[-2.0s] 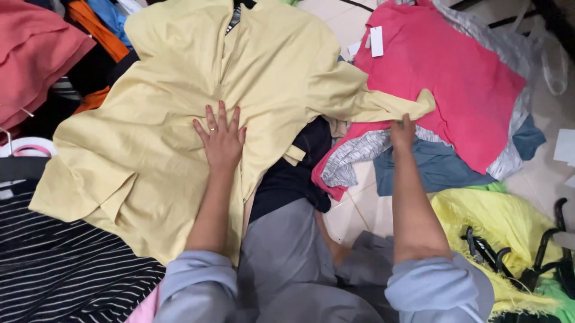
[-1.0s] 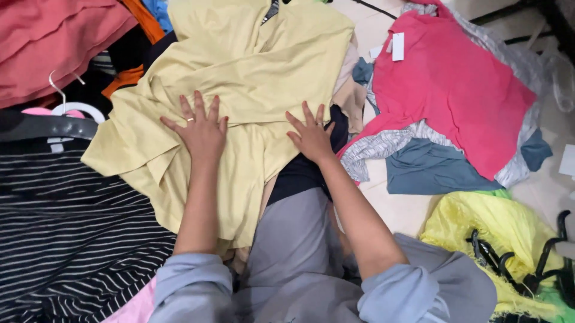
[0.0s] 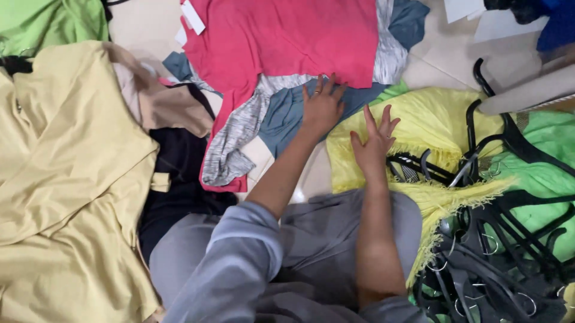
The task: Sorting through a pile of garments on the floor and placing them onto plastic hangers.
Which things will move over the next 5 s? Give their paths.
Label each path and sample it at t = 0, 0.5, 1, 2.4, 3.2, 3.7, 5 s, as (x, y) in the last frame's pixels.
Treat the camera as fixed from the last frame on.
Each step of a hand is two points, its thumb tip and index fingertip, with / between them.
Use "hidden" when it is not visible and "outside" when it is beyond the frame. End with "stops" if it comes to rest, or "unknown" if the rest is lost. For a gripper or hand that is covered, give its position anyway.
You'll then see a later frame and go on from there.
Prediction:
pink long-sleeved shirt: (283, 40) (281, 41) (280, 98) (283, 204) (306, 184) (298, 185) (284, 184)
left hand: (341, 106)/(345, 85) (367, 80)/(366, 70) (315, 173)/(317, 183) (263, 160)/(251, 139) (296, 167)/(295, 144) (282, 175)/(274, 152) (327, 178)/(324, 156)
right hand: (352, 132)/(365, 105) (356, 133)/(376, 105) (328, 130)/(325, 103) (270, 151)/(275, 121) (342, 161)/(348, 136) (327, 167)/(332, 142) (348, 177)/(352, 157)

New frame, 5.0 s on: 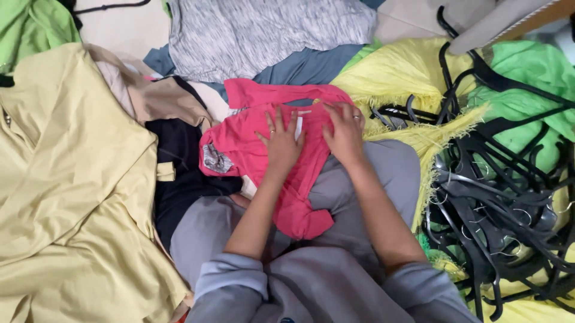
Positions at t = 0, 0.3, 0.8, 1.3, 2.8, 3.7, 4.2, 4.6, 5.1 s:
pink long-sleeved shirt: (270, 153) (285, 136) stops
black plastic hanger: (490, 77) (490, 77) (490, 77) (490, 77) (502, 80) (529, 70) (535, 75) (558, 92) (510, 112)
left hand: (305, 133)/(298, 113) (393, 160)/(395, 133) (407, 165)/(418, 146) (442, 156)/(465, 138) (448, 148)/(464, 120) (448, 150)/(461, 119) (447, 149)/(459, 118) (446, 152)/(457, 121) (429, 145)/(437, 121)
right hand: (325, 128)/(324, 106) (401, 159)/(404, 143) (410, 159)/(411, 146) (439, 158)/(436, 146) (514, 91)/(521, 83) (552, 71)/(555, 68) (562, 73)/(562, 70) (571, 111)/(573, 93) (535, 139)/(543, 126)

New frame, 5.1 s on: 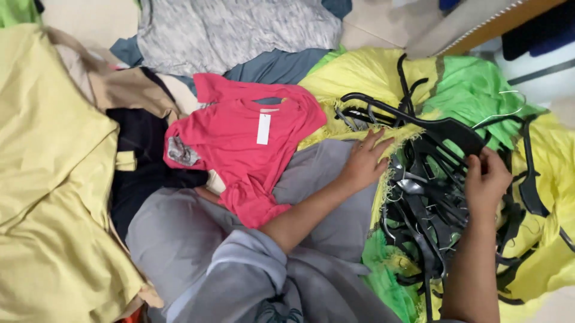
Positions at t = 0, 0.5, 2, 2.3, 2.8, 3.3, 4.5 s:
pink long-sleeved shirt: (247, 144) (247, 154) (241, 158) (240, 163) (237, 169) (231, 164) (218, 175)
black plastic hanger: (454, 133) (335, 108) (329, 104) (327, 112) (284, 123) (244, 116) (185, 114)
left hand: (382, 160)/(390, 137) (233, 107)/(234, 101) (221, 117)/(224, 111) (222, 123)/(224, 117) (232, 130)/(235, 125) (231, 124)/(229, 104) (174, 123)/(182, 115)
right hand: (474, 160)/(480, 148) (360, 120)/(365, 113) (356, 114)/(356, 106) (351, 121)/(352, 112) (310, 126)/(313, 118) (269, 117)/(270, 106) (235, 159)/(226, 149)

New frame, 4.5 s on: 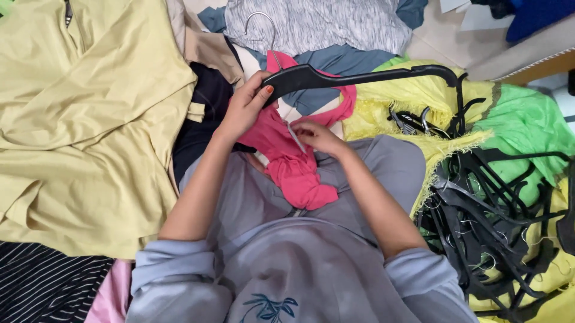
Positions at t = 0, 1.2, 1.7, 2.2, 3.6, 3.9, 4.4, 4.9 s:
pink long-sleeved shirt: (283, 148) (285, 136) (294, 137) (295, 138) (126, 83) (124, 69) (84, 73) (117, 69)
black plastic hanger: (289, 80) (269, 91) (274, 96) (276, 103) (69, 6) (62, 9) hidden hidden
left hand: (271, 87)/(278, 82) (254, 98)/(257, 87) (260, 100)/(261, 90) (267, 107)/(267, 98) outside/(2, 37) (55, 37)/(37, 10) (125, 129)/(97, 115) (119, 110)/(88, 118)
right hand: (298, 138)/(291, 127) (362, 119)/(362, 110) (391, 112)/(390, 105) (394, 113)/(393, 104) (242, 127)/(227, 96) (230, 135)/(211, 105) (187, 120)/(153, 110) (185, 138)/(157, 111)

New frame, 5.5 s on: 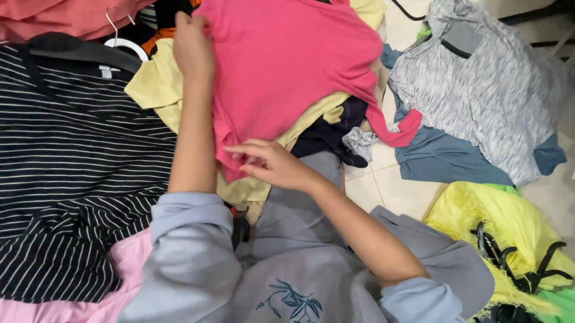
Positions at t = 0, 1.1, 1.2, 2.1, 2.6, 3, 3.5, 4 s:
pink long-sleeved shirt: (283, 67) (266, 67) (267, 63) (320, 75) stops
grey heathered shirt with pocket: (476, 90) (476, 90) (476, 90) (476, 90) (476, 90) (574, 155) (536, 163) (523, 166)
left hand: (209, 37)/(210, 28) (397, 164)/(408, 153) (397, 170)/(405, 160) (377, 125)/(384, 101) (429, 148)/(440, 141) (428, 213)/(437, 211) (430, 135)/(442, 130) (437, 122)/(440, 122)
right hand: (249, 165)/(229, 144) (404, 227)/(416, 209) (402, 225)/(413, 206) (399, 216)/(411, 195) (402, 213)/(410, 195) (447, 210)/(460, 209) (482, 223)/(509, 221) (416, 212)/(434, 196)

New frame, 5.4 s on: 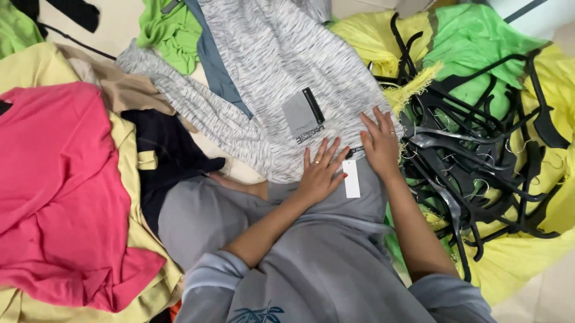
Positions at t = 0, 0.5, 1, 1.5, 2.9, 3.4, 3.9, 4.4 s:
black plastic hanger: (548, 127) (548, 127) (548, 127) (548, 127) (543, 128) (527, 140) (541, 101) (446, 125)
left hand: (347, 173)/(350, 148) (345, 173)/(348, 149) (333, 164)/(340, 143) (373, 136)/(386, 116) (413, 164)/(434, 150) (420, 161)/(443, 149) (330, 149)/(339, 137) (312, 161)/(311, 153)
right hand: (362, 133)/(360, 115) (361, 131)/(355, 115) (362, 133)/(358, 114) (416, 127)/(419, 108) (519, 152)/(536, 129) (512, 154)/(527, 142) (527, 122)/(548, 102) (466, 131)/(452, 126)

